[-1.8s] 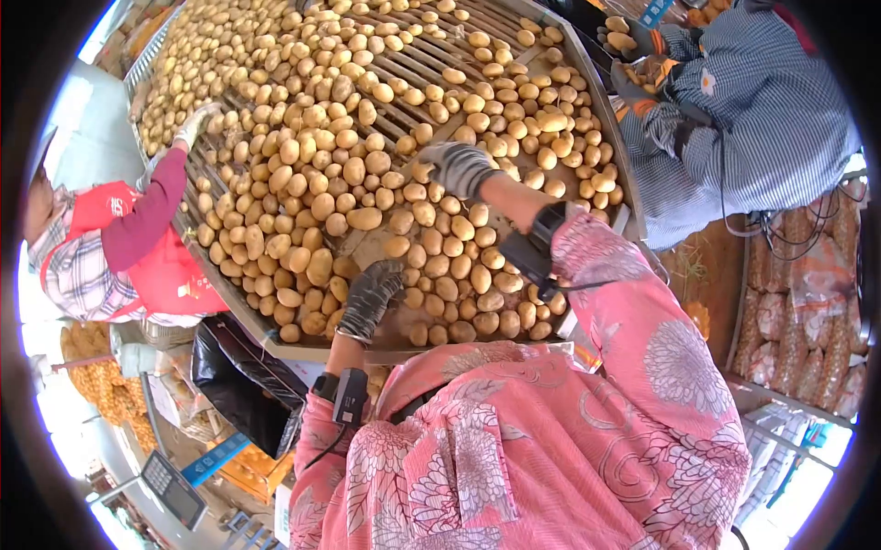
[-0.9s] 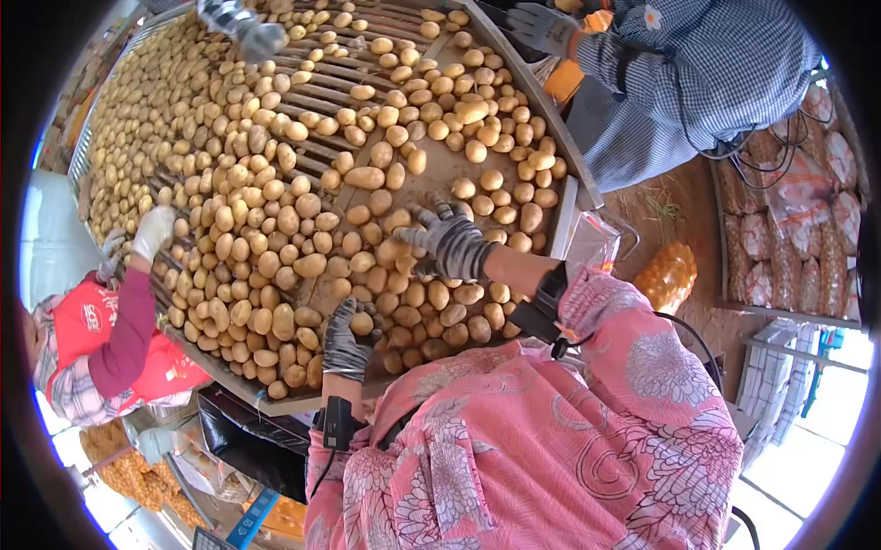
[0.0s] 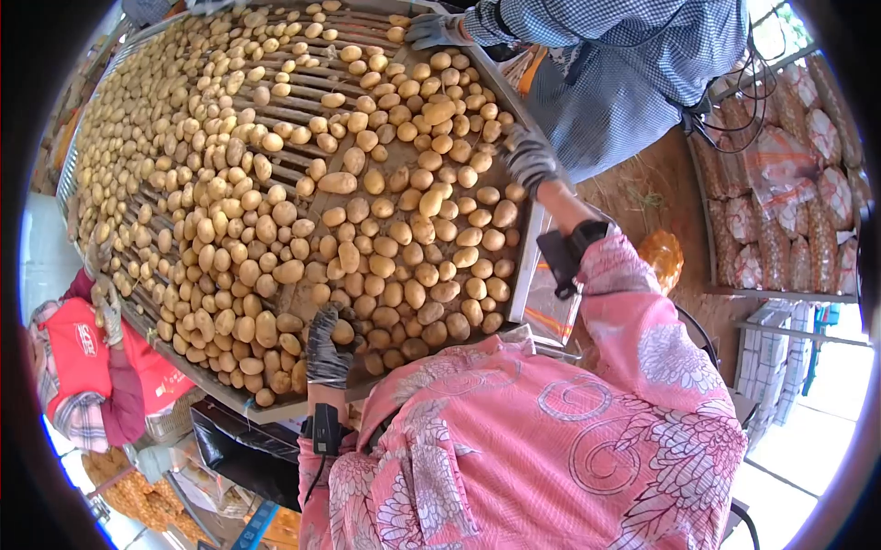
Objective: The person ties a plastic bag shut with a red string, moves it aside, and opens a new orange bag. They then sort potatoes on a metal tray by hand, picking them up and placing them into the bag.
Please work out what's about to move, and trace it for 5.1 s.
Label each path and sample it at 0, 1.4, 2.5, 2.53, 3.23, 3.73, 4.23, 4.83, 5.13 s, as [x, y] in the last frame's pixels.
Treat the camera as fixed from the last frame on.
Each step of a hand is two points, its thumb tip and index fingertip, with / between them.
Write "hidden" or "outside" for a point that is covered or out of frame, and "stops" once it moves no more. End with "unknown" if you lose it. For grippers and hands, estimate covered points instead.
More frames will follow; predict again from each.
pair of round potatoes: [341, 333] [353, 315] [352, 316] [352, 317] [322, 309] [275, 390] hidden hidden hidden
oblong yellow potato: hidden hidden hidden hidden [329, 251] [344, 288] [346, 309] [330, 347] [296, 352]
left hand: [331, 309]/[336, 306] [356, 313]/[352, 295] [346, 305]/[358, 300] [346, 305]/[359, 300] [294, 298]/[319, 276] [249, 384]/[272, 367] [245, 477]/[250, 468] [319, 343]/[324, 326] [283, 339]/[303, 343]
right hand: [499, 156]/[501, 127] [412, 156]/[413, 126] [388, 134]/[389, 125] [389, 134]/[388, 126] [349, 267]/[324, 206] [355, 280]/[342, 264] [351, 316]/[343, 282] [359, 354]/[337, 311] [473, 252]/[476, 234]

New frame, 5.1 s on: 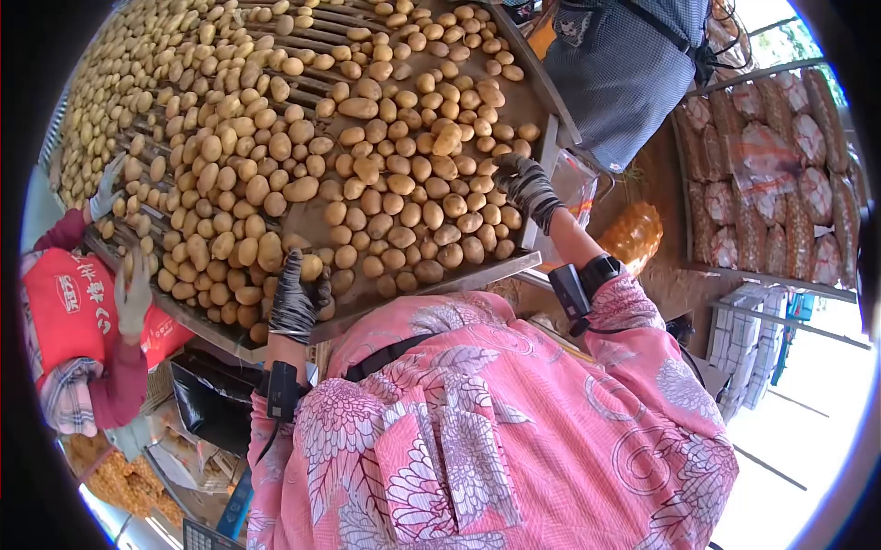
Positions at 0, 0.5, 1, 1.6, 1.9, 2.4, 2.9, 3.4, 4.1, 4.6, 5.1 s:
oblong yellow potato: [310, 267] [308, 259] [307, 251] [328, 249] [301, 307] [287, 430] hidden hidden hidden hidden hidden
oblong brown potato: hidden hidden [348, 104] [327, 209] [296, 275] [267, 412] hidden hidden hidden hidden hidden
left hand: [298, 250]/[317, 258] [335, 222]/[334, 224] [292, 228]/[301, 224] [284, 233]/[304, 215] [269, 282]/[293, 258] [252, 426]/[257, 401] outside/[300, 542] [230, 399]/[229, 384] [346, 211]/[327, 197] [347, 233]/[345, 225] [384, 216]/[388, 183]
right hand: [493, 176]/[494, 162] [391, 173]/[395, 133] [360, 113]/[352, 87] [346, 200]/[324, 179] [399, 222]/[377, 202] [377, 197]/[356, 181] [374, 202]/[360, 172] [373, 165]/[374, 169] [444, 199]/[437, 186] [445, 215]/[438, 178] [491, 171]/[488, 156]

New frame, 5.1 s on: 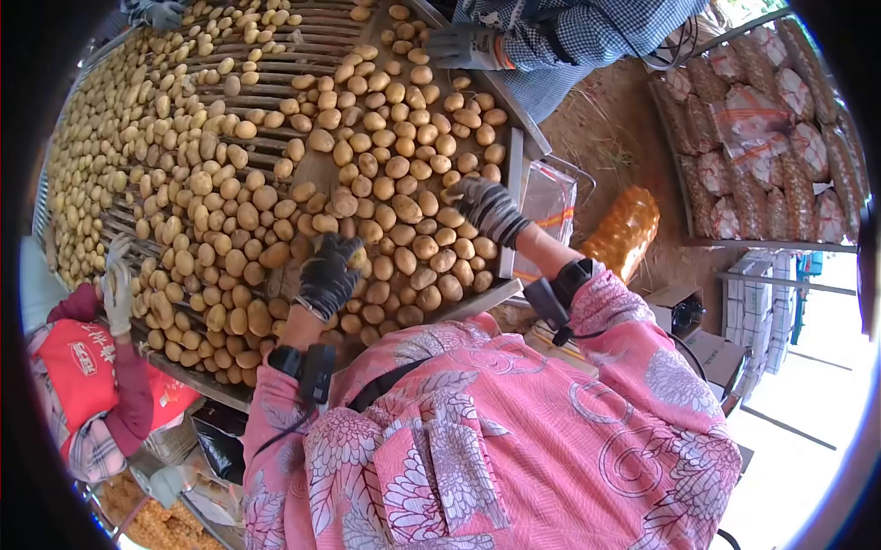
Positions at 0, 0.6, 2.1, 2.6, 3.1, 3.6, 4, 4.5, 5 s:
handful of potatoes: hidden hidden [323, 229] [314, 252] [316, 287] [333, 273] [321, 290] [288, 459] hidden
left hand: [355, 272]/[354, 239] [351, 294]/[343, 257] [294, 220]/[320, 201] [273, 242]/[310, 227] [274, 281]/[298, 257] [289, 267]/[319, 243] [275, 292]/[311, 260] [268, 476]/[271, 444] [273, 478]/[273, 465]
right hand: [453, 208]/[448, 193] [390, 225]/[379, 194] [314, 177]/[304, 154] [320, 136]/[304, 124] [314, 176]/[302, 147] [397, 171]/[392, 154] [415, 170]/[412, 159] [402, 242]/[384, 214] [400, 301]/[380, 269]

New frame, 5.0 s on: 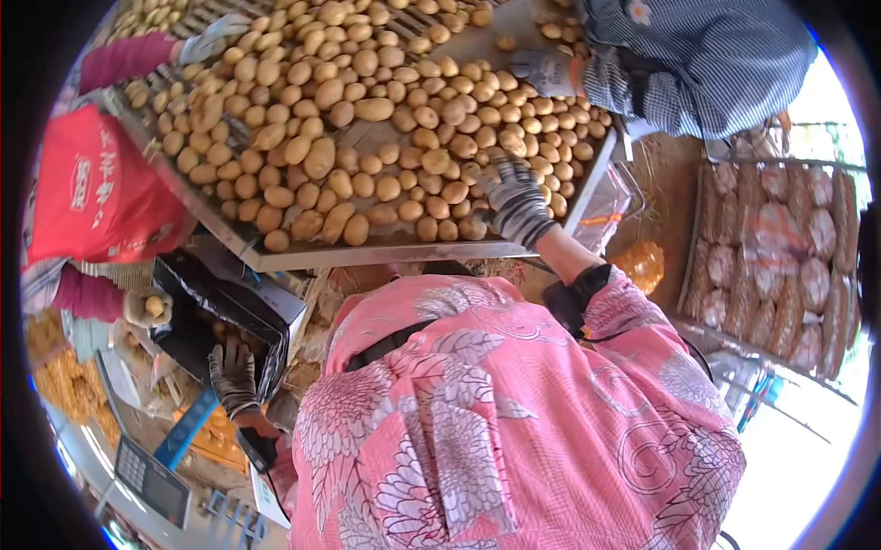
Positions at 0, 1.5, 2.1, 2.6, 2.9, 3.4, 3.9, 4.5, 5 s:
metal gate bar: [591, 183] [591, 183] [591, 183] [591, 183] [597, 179] [618, 132] [648, 140] stops
left hand: [219, 358]/[225, 344] [319, 248]/[310, 228] [257, 285]/[247, 268] [411, 229]/[422, 169] [421, 215]/[445, 171] [420, 234]/[437, 172] [441, 233]/[455, 170] [484, 202]/[511, 163] [490, 153]/[498, 164]
right hand: [480, 206]/[479, 167] [496, 187]/[493, 163] [469, 134]/[473, 106] [533, 186]/[541, 150] [574, 208]/[597, 192] [591, 169]/[610, 154] [563, 189]/[560, 156] [558, 192]/[559, 161] [527, 197]/[520, 155]

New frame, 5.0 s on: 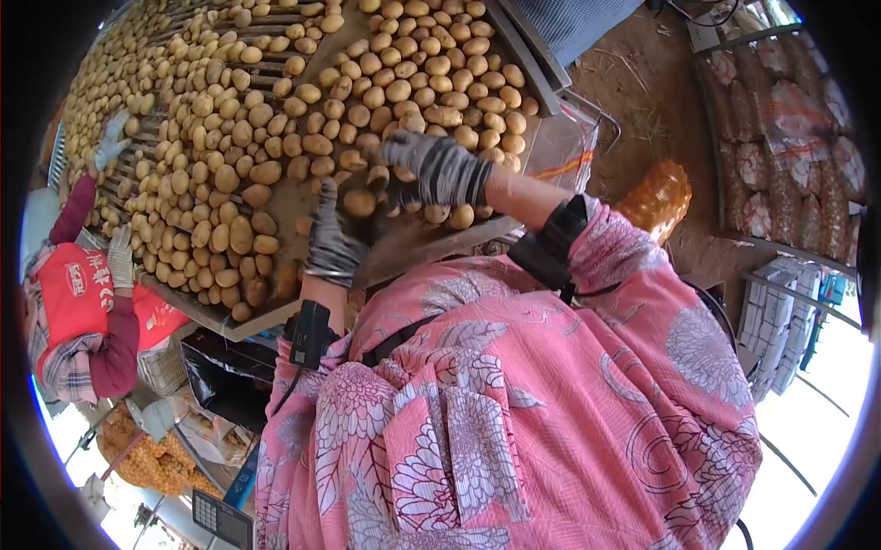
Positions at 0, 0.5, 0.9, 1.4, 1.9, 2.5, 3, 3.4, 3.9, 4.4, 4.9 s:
pair of small potatoes: [359, 202] [367, 242] [368, 230] hidden hidden hidden hidden hidden hidden hidden hidden
handful of potatoes: hidden hidden hidden hidden hidden hidden hidden hidden [367, 152] [304, 232] [356, 221]
left hand: [336, 179]/[361, 179] [362, 215]/[368, 211] [360, 214]/[368, 201] [231, 401]/[241, 396] [302, 271]/[274, 241] [405, 194]/[396, 135] [372, 218]/[345, 157] [403, 205]/[389, 150] [347, 125]/[369, 127] [294, 204]/[299, 206] [365, 195]/[362, 196]
right hand: [403, 200]/[377, 158] [452, 210]/[441, 178] [387, 176]/[376, 137] [434, 163]/[421, 131] [444, 184]/[430, 142] [390, 51]/[386, 19] [488, 129]/[471, 103] [451, 35]/[448, 20] [408, 118]/[381, 87] [440, 82]/[437, 46] [472, 131]/[456, 107]

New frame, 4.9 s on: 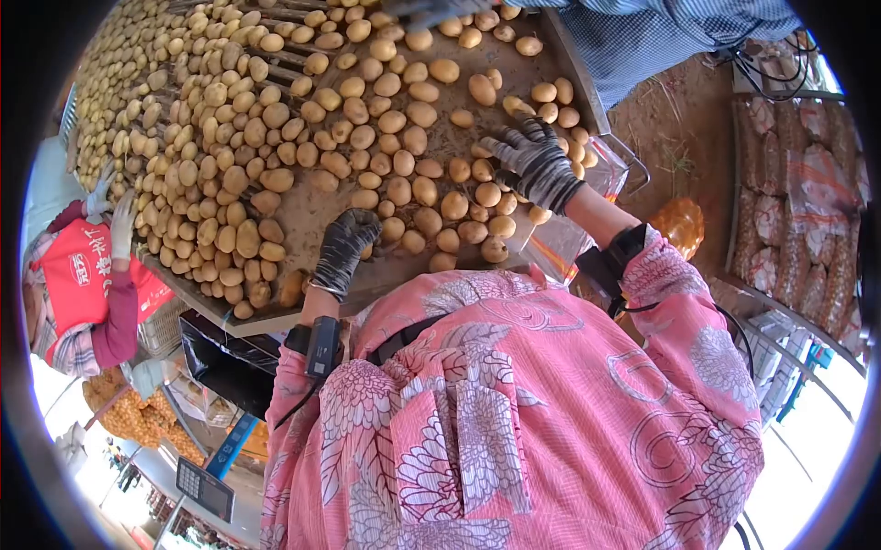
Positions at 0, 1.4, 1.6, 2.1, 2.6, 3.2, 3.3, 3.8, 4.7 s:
handful of potatoes: [365, 249] hidden [369, 215] [385, 191] [368, 194] [384, 200] stops
brown potato: hidden hidden hidden hidden hidden hidden hidden [492, 103] [395, 175]
left hand: [377, 224]/[374, 221] [404, 214]/[401, 182] [384, 193]/[381, 177] [378, 167]/[391, 160] [343, 171]/[375, 169] [340, 175]/[390, 174] [335, 178]/[388, 175] [344, 183]/[391, 178] [342, 184]/[394, 173]
right hand: [497, 174]/[484, 144] [461, 149]/[455, 134] [375, 112]/[379, 100] [449, 108]/[447, 80] [441, 112]/[442, 88] [490, 83]/[488, 64] [492, 88]/[483, 64] [499, 124]/[479, 68] [511, 99]/[502, 74]

